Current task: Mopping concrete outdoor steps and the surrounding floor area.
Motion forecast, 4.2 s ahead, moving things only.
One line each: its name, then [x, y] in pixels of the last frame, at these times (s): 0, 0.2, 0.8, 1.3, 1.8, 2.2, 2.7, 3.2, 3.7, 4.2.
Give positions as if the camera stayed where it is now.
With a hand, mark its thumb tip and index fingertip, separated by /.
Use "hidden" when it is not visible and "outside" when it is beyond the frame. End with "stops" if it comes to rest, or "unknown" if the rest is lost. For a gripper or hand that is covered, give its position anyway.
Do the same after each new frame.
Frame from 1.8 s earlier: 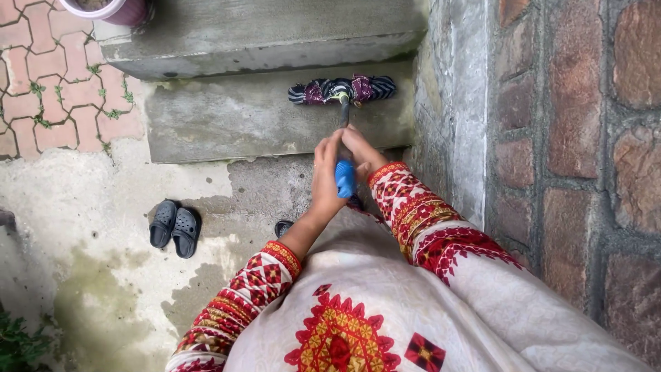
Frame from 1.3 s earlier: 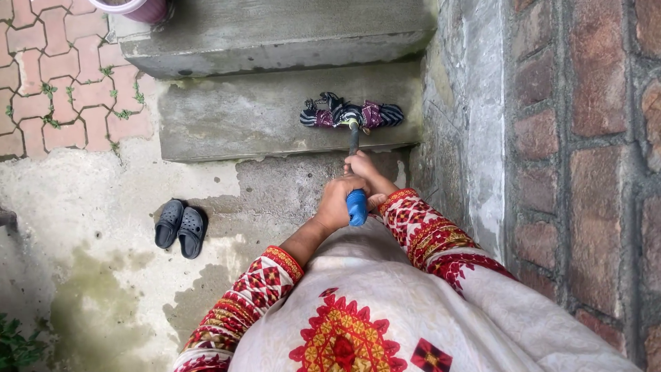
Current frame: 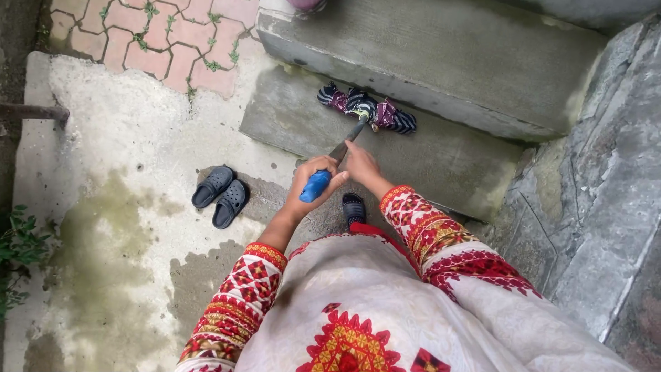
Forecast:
mop with blue grip and striped cloth head: [357, 128] [360, 127] [348, 187] [325, 194] [246, 97] [249, 98] [283, 148] [320, 222] [438, 189] [455, 187]
left hand: [349, 176]/[335, 176] [361, 177]/[345, 178] [346, 242]/[333, 247] [337, 250]/[321, 251] [294, 133]/[276, 139] [309, 143]/[291, 147] [337, 192]/[320, 195] [388, 272]/[368, 268] [468, 286]/[449, 273] [478, 298]/[453, 279]
right hand: [348, 152]/[347, 141] [342, 160]/[340, 141] [332, 208]/[333, 196] [312, 210]/[316, 203] [273, 133]/[266, 129] [268, 147]/[269, 138] [288, 182]/[292, 174] [338, 247]/[332, 233] [424, 223]/[422, 209] [426, 218]/[430, 206]

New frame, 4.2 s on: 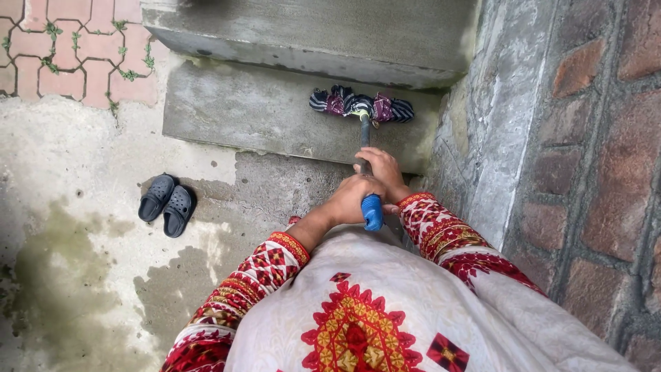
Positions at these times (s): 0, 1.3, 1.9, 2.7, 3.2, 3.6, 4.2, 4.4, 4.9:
mop with blue grip and striped cloth head: [365, 127] [381, 147] [422, 115] [382, 208] [346, 141] [327, 95] [323, 155] [318, 172] [245, 147]
left hand: [393, 214]/[373, 206] [406, 232]/[395, 224] [451, 192]/[430, 184] [407, 284]/[400, 274] [374, 221]/[356, 216] [345, 167]/[332, 165] [339, 226]/[325, 223] [334, 245]/[320, 240] [273, 203]/[256, 205]
right hand: [355, 165]/[357, 154] [372, 179]/[371, 166] [398, 145]/[403, 139] [372, 226]/[375, 214] [339, 173]/[340, 166] [320, 143]/[317, 131] [319, 189]/[317, 179] [315, 202]/[313, 196] [254, 172]/[254, 162]

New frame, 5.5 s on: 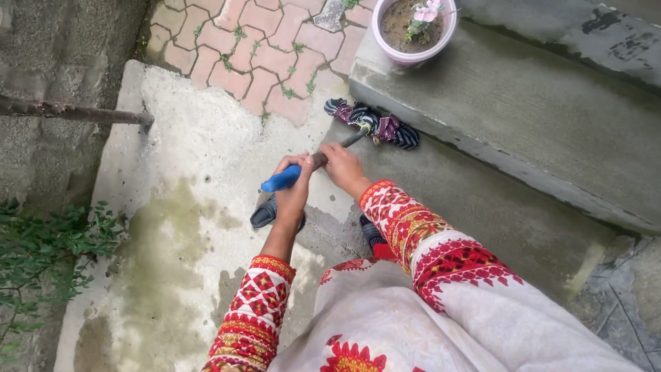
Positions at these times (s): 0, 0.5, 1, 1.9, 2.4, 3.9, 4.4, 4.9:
mop with blue grip and striped cloth head: [353, 137] [348, 157] [353, 246] [472, 310] [501, 318] [612, 351] [629, 369] outside
left hand: [311, 159]/[309, 164] [312, 194]/[306, 201] [329, 279]/[325, 289] outside outside outside outside outside
right hand: [326, 162]/[323, 148] [323, 187]/[321, 173] [332, 258]/[330, 247] [446, 303]/[445, 287] [460, 317]/[462, 309] [547, 351]/[555, 338] [568, 368]/[572, 357] outside

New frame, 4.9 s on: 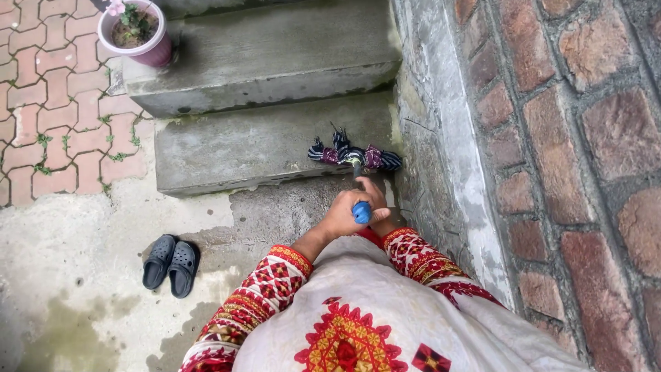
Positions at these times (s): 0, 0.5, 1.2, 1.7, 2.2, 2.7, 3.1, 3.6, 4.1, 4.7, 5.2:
mop with blue grip and striped cloth head: [356, 168] [334, 151] outside [332, 27] [320, 100] [261, 111] [234, 85] [163, 127] [163, 135] [189, 135] [255, 158]
left hand: [386, 218]/[367, 215] [375, 176]/[359, 181] [371, 12]/[359, 14] [372, 80]/[353, 77] [352, 185]/[333, 178] [306, 160]/[291, 159] [204, 124]/[202, 133] [174, 117]/[166, 133] [201, 120]/[191, 127] [242, 134]/[234, 138] [317, 169]/[305, 168]
right hand: [357, 189]/[355, 185] [341, 170]/[336, 166] [339, 23]/[338, 27] [331, 74]/[331, 78] [324, 129]/[324, 133] [272, 127]/[279, 132] [231, 123]/[234, 125] [182, 163]/[192, 162] [201, 154]/[203, 160] [218, 143]/[218, 152] [285, 171]/[284, 181]

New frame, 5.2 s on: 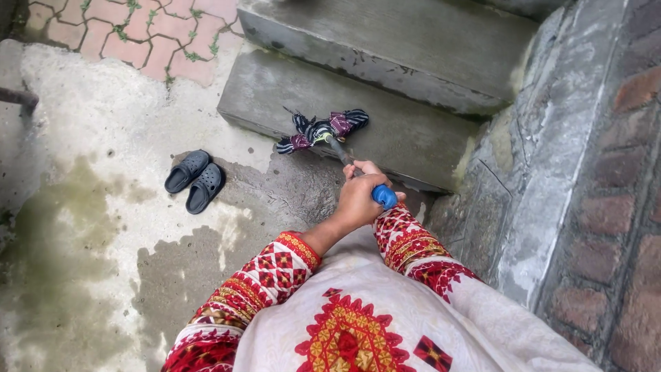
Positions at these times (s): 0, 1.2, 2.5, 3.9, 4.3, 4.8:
mop with blue grip and striped cloth head: [338, 149] [423, 170] [343, 161] [276, 147] [309, 214] [374, 22]
left hand: [402, 199]/[388, 189] [465, 263]/[441, 249] [327, 200]/[315, 203] [293, 216]/[274, 210] [331, 285]/[312, 274] [411, 202]/[383, 174]
right hand: [355, 169]/[350, 178] [411, 189]/[408, 196] [309, 167]/[310, 171] [278, 171]/[277, 167] [321, 223]/[312, 214] [377, 71]/[376, 83]

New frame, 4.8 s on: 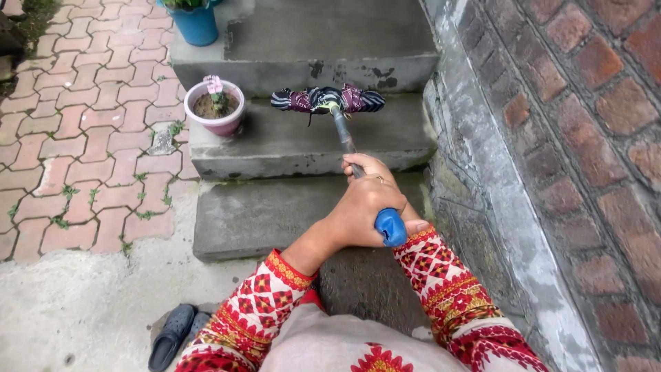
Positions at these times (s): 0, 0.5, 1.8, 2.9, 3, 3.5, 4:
mop with blue grip and striped cloth head: [341, 126] [322, 41] [333, 48] outside outside outside outside
left hand: [419, 228]/[388, 218] [348, 88]/[341, 75] [316, 112]/[317, 116] [305, 52]/[305, 61] [298, 55]/[298, 64] [278, 53]/[280, 60] [284, 63]/[286, 71]
right hand: [346, 159]/[348, 167] [325, 81]/[326, 85] [347, 112]/[348, 113] [309, 38]/[313, 36] [304, 50]/[308, 47] [286, 27]/[291, 24] [288, 24]/[291, 19]

